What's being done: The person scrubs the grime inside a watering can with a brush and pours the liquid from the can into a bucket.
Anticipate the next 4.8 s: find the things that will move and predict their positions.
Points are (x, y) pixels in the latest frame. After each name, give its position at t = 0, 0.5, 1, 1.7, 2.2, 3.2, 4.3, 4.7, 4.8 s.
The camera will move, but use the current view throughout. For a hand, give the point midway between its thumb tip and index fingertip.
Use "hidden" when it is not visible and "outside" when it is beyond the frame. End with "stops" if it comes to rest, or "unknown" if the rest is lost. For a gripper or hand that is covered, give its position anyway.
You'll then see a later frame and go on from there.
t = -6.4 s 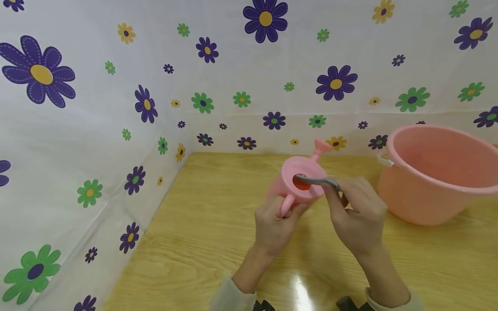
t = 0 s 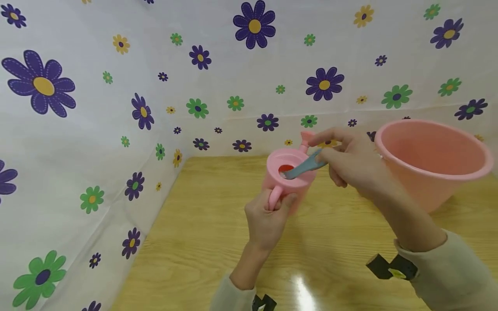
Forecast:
blue scrub brush: (300, 168) (299, 167) (297, 165) (285, 162) (287, 163) (304, 161) (310, 145) (317, 148) (318, 149)

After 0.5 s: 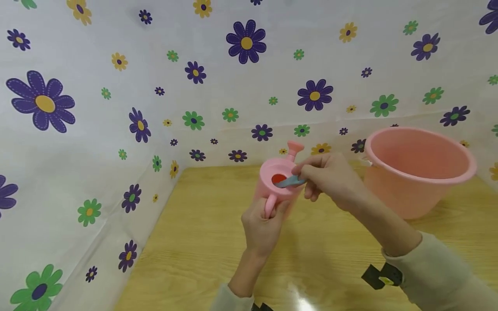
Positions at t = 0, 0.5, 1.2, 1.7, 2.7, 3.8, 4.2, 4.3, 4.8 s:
blue scrub brush: (292, 175) (290, 174) (278, 170) (280, 172) (297, 169) (301, 154) (308, 156) (309, 158) (305, 168)

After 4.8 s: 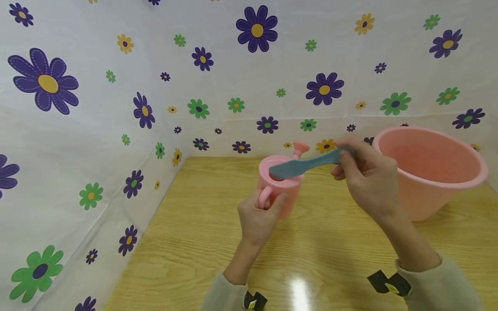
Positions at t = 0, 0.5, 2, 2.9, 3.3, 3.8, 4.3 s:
pink watering can: (279, 184) (272, 182) stops
blue scrub brush: (310, 163) (305, 174) (347, 178) (342, 187) (340, 189) stops
right hand: (324, 150) (314, 178) (342, 191) (334, 195) (331, 196) (330, 201) (332, 207)

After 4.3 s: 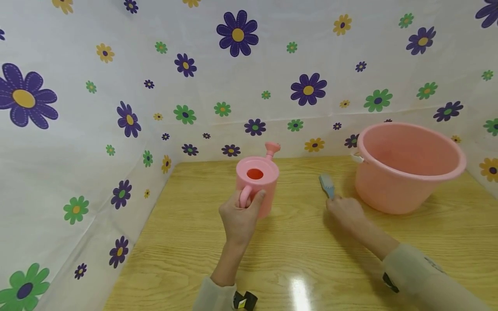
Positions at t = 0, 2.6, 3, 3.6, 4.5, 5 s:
pink watering can: (257, 183) (325, 147) (344, 133) (348, 128) (366, 114) (375, 113)
left hand: (251, 196) (316, 161) (336, 149) (344, 142) (351, 131) (356, 132)

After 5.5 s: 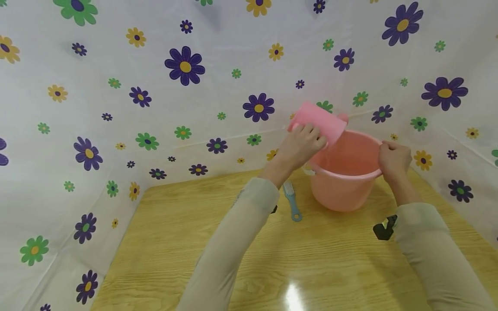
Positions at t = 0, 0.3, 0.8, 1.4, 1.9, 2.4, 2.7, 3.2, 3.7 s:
pink watering can: (319, 124) (321, 122) (323, 120) (324, 119) (327, 117) (334, 114) (338, 113) (336, 126) (335, 138)
left hand: (304, 142) (306, 139) (306, 139) (306, 138) (308, 137) (312, 133) (314, 130) (310, 140) (308, 147)

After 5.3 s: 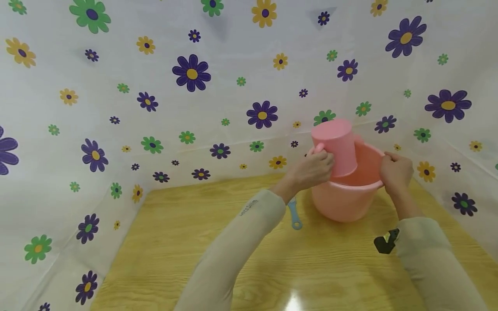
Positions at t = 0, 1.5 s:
pink watering can: (335, 148) (282, 162)
left hand: (312, 159) (281, 175)

